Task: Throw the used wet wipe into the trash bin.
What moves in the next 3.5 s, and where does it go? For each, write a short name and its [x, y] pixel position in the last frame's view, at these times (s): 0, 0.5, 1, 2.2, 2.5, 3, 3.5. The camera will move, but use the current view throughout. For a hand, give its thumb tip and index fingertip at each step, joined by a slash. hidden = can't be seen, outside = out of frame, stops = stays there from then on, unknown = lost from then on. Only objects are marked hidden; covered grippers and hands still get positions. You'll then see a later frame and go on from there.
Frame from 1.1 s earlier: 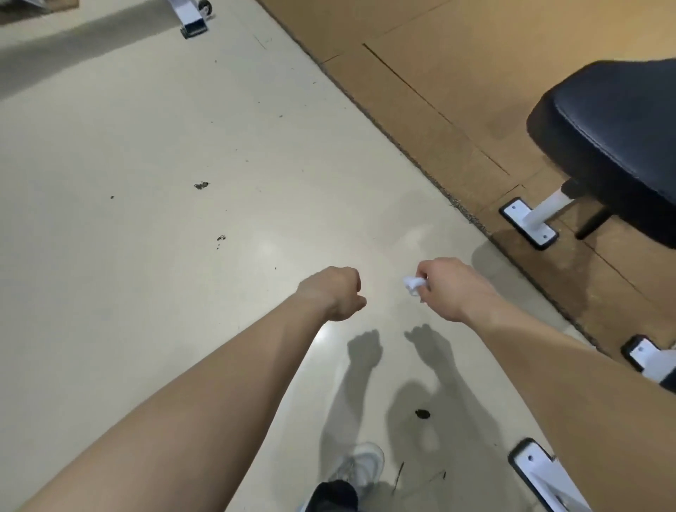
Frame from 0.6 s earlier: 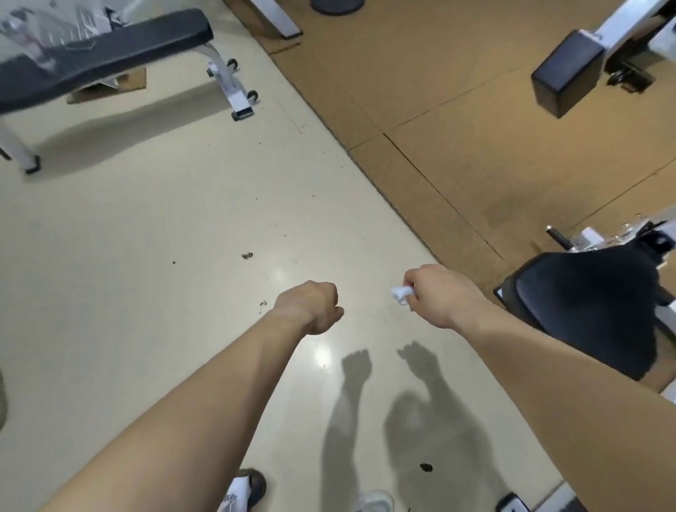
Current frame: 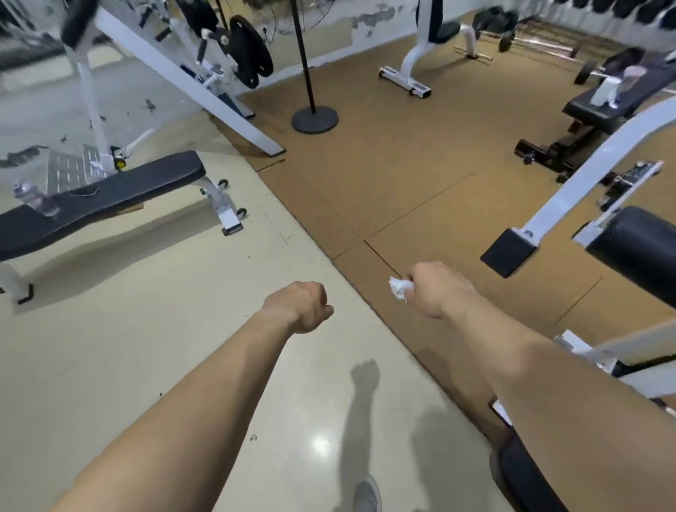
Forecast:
crumpled white wet wipe: [400, 287] [404, 131] [436, 71] [656, 36] outside outside outside
left hand: [324, 305]/[315, 311] [342, 140]/[334, 146] [393, 63]/[388, 68] [618, 18]/[613, 26] outside outside outside
right hand: [416, 289]/[419, 296] [418, 131]/[415, 136] [443, 68]/[442, 74] [657, 38]/[655, 41] outside outside outside

